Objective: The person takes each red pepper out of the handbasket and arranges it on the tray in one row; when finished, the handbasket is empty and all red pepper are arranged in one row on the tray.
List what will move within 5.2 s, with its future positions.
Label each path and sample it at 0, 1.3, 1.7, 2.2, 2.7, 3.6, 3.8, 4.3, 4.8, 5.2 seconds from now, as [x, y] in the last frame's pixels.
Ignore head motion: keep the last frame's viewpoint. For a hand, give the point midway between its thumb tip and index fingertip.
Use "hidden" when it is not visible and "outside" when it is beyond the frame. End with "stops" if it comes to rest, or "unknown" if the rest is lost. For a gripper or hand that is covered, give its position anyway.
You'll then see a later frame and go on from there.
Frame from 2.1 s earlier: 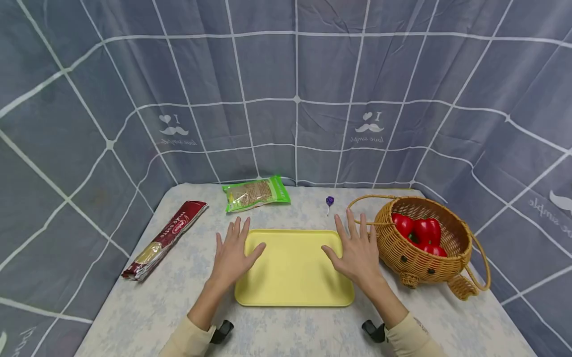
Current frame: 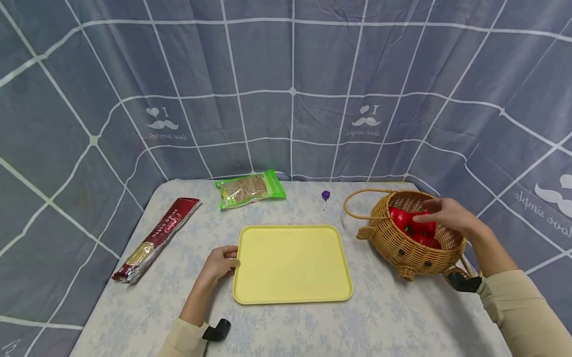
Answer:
red bell pepper: [432, 243] hidden hidden hidden hidden [431, 208] [427, 202] [400, 196] [370, 191] [352, 195]

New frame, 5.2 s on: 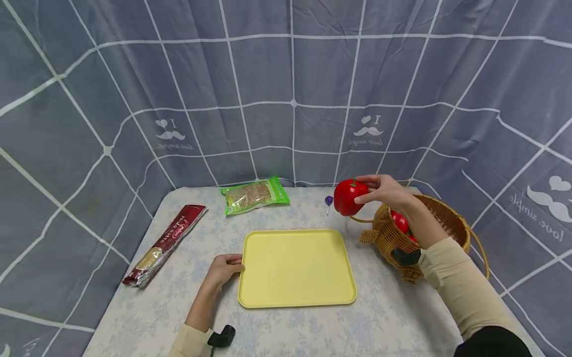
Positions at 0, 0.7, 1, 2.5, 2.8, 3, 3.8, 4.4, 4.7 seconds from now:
red bell pepper: [350, 196] [313, 205] [300, 210] [258, 232] [257, 233] stops
right hand: [353, 190] [314, 198] [301, 203] [255, 230] [255, 231] [255, 232] [254, 232] [275, 224] [301, 215]

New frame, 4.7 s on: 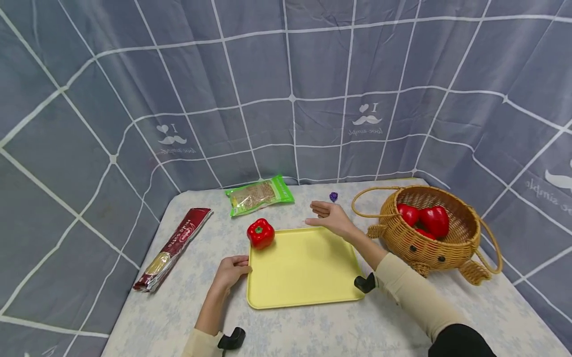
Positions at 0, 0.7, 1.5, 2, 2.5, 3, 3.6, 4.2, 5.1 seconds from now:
red bell pepper: [425, 234] [425, 234] [425, 234] [425, 234] [425, 234] [422, 232] [425, 232] [429, 228] [426, 209]
right hand: [306, 211] [375, 185] [411, 206] [426, 225] [417, 232] [408, 235] [411, 237] [420, 222] [428, 203]

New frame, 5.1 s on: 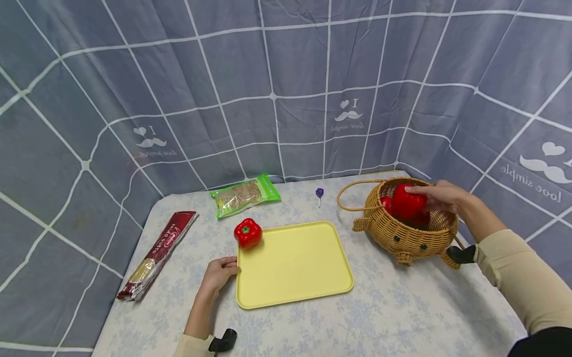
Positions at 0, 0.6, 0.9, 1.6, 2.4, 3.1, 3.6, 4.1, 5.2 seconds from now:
red bell pepper: [408, 201] [391, 189] [375, 188] [341, 186] [305, 201] [285, 223] [276, 228] stops
right hand: [410, 196] [397, 179] [381, 177] [346, 177] [306, 195] [282, 217] [273, 223] [269, 222] [268, 222]

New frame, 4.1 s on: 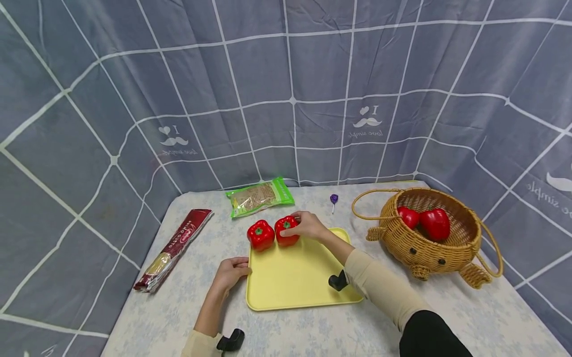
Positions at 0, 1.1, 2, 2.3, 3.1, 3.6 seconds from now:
right hand: [283, 225] [282, 224] [307, 200] [325, 192] [372, 189] [406, 187]

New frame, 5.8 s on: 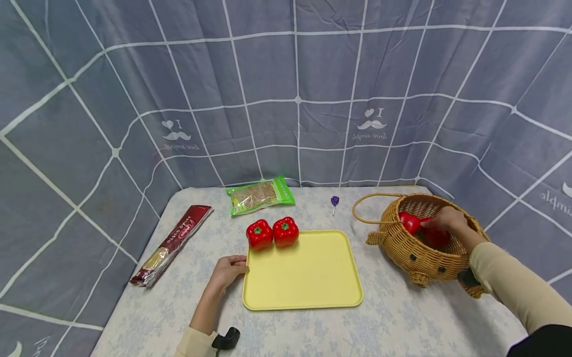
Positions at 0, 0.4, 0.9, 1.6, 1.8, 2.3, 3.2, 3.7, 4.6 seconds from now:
red bell pepper: [435, 234] [435, 236] [435, 235] [437, 221] [438, 216] [431, 203] [405, 188] [376, 187] [331, 210]
right hand: [429, 228] [429, 228] [432, 230] [439, 217] [440, 211] [434, 197] [413, 182] [386, 182] [335, 207]

